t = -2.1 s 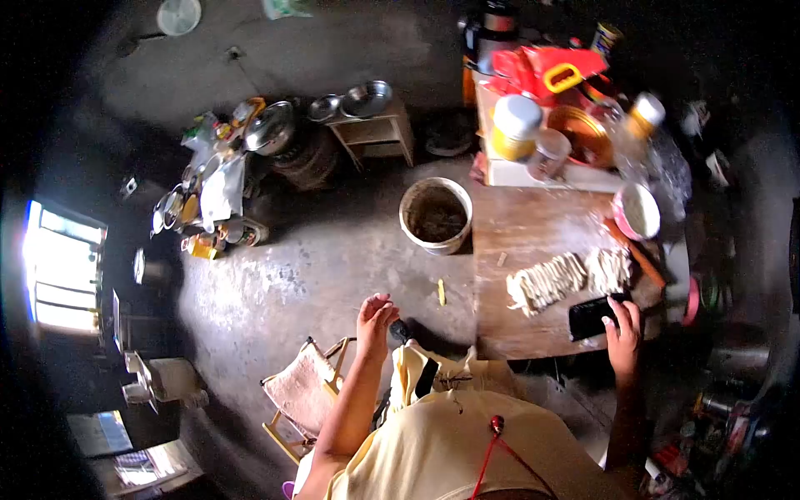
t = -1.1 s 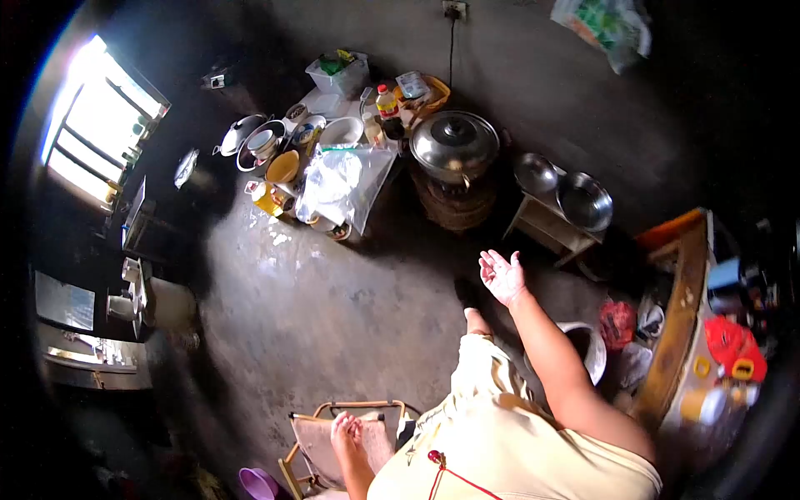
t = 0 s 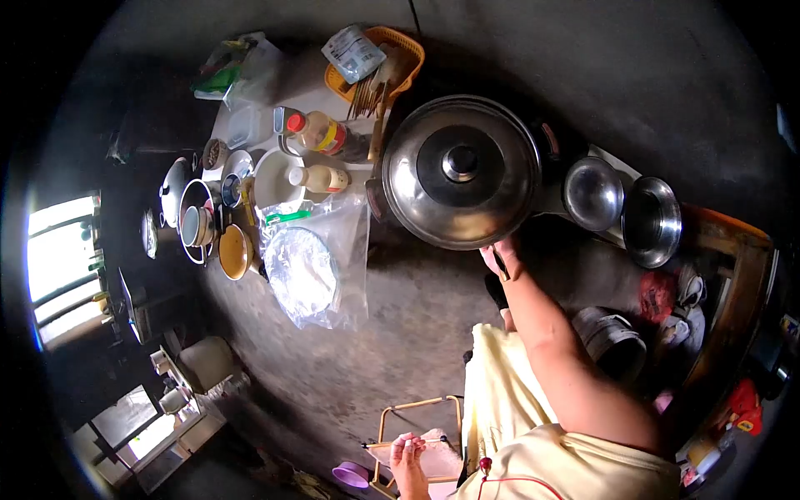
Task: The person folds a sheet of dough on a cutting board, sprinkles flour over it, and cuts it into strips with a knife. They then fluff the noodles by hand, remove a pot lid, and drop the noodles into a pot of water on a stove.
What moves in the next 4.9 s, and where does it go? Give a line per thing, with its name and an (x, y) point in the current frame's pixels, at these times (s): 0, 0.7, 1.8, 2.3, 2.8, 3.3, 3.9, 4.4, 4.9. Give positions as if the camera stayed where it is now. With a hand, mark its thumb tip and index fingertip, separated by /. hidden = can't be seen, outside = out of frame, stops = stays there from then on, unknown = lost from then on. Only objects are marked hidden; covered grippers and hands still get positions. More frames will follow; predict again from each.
steel pot lid with black knob: (460, 169) (460, 169) (592, 203) (668, 280) (658, 232) (640, 217) stops
long-handled metal ladle: (500, 262) (500, 262) (500, 262) (500, 262) (500, 262) (500, 262) (500, 262) (471, 222) (442, 216)
left hand: (410, 441)/(410, 436) (417, 433)/(419, 429) (342, 427)/(345, 424) (348, 412)/(350, 407) (392, 417)/(391, 410) (401, 430)/(398, 422) (379, 428)/(379, 423) (319, 420)/(319, 417) (315, 418)/(315, 414)
right hand: (491, 223)/(488, 217) (528, 221)/(526, 220) (626, 225)/(650, 207) (688, 283)/(701, 281) (675, 232)/(689, 226) (656, 213)/(673, 202) (609, 225)/(610, 224) (494, 258)/(489, 262) (505, 285)/(495, 288)

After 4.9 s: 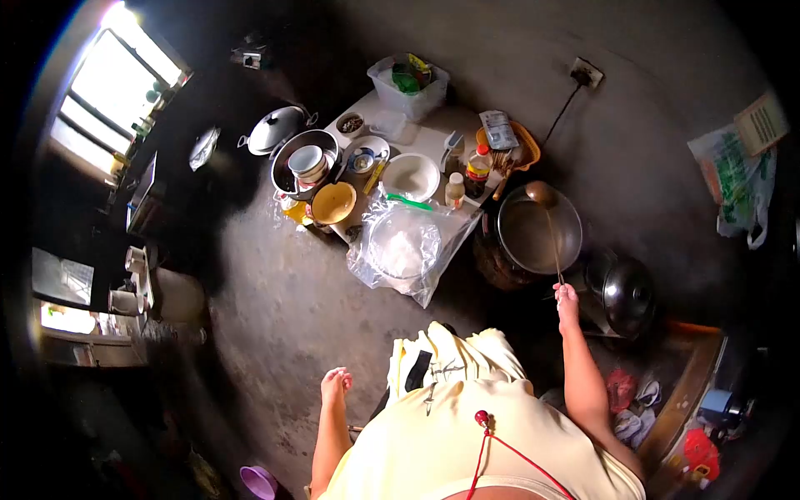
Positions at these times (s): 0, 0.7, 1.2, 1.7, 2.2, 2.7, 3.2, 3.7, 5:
long-handled metal ladle: (551, 232) (431, 212) (427, 203) (434, 206) hidden hidden hidden hidden hidden
left hand: (341, 372)/(343, 369) (362, 400)/(363, 396) (367, 419)/(367, 415) (362, 330)/(362, 329) (466, 337)/(467, 336) (559, 460)/(556, 459) outside outside outside
right hand: (562, 287)/(555, 289) (461, 244)/(457, 249) (444, 234)/(444, 241) (494, 320)/(491, 319) (510, 462)/(525, 454) outside outside outside outside

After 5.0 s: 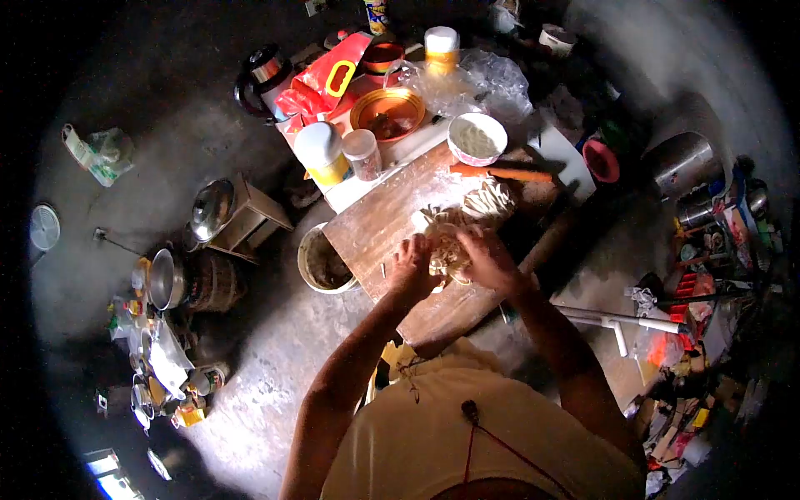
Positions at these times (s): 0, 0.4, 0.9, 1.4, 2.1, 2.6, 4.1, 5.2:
bunch of cut noodles: (446, 249) (446, 261) (440, 257) (443, 259) (438, 255) (422, 246) (425, 219) (158, 338)
left hand: (436, 275)/(434, 237) (426, 235)/(427, 232) (416, 286)/(418, 252) (426, 276)/(416, 246) (434, 257)/(437, 241) (393, 222)/(420, 220) (385, 199)/(422, 191) (145, 337)/(145, 329)
right hand: (460, 259)/(459, 232) (474, 248)/(471, 221) (467, 276)/(458, 237) (456, 259)/(438, 226) (445, 255)/(434, 230) (454, 201)/(443, 195) (460, 230)/(437, 211) (156, 320)/(152, 322)

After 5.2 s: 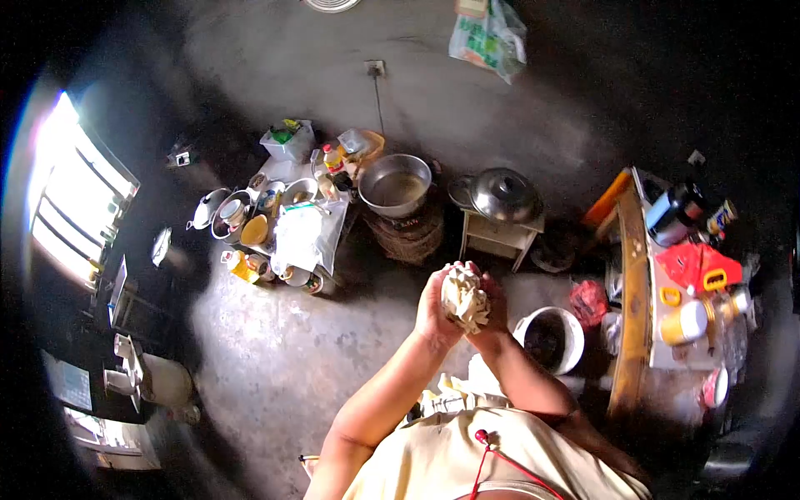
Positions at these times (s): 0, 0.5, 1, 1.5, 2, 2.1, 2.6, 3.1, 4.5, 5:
bunch of cut noodles: (465, 296) (389, 170) (382, 164) (392, 174) (394, 195) (391, 196) (398, 180) (402, 166) hidden hidden
left hand: (444, 269)/(457, 265) (372, 163)/(382, 158) (376, 158)/(383, 158) (380, 177)/(386, 178) (386, 199)/(391, 197) (383, 193)/(387, 193) (376, 182)/(378, 182) (381, 173)/(384, 172) (461, 228)/(466, 234) (602, 324)/(605, 330)
right hand: (483, 277)/(465, 265) (403, 162)/(388, 159) (385, 161)/(388, 164) (395, 168)/(398, 169) (409, 193)/(406, 192) (399, 194)/(398, 193) (407, 181)/(406, 179) (404, 175)/(403, 167) (534, 367)/(539, 362) (629, 423)/(647, 424)

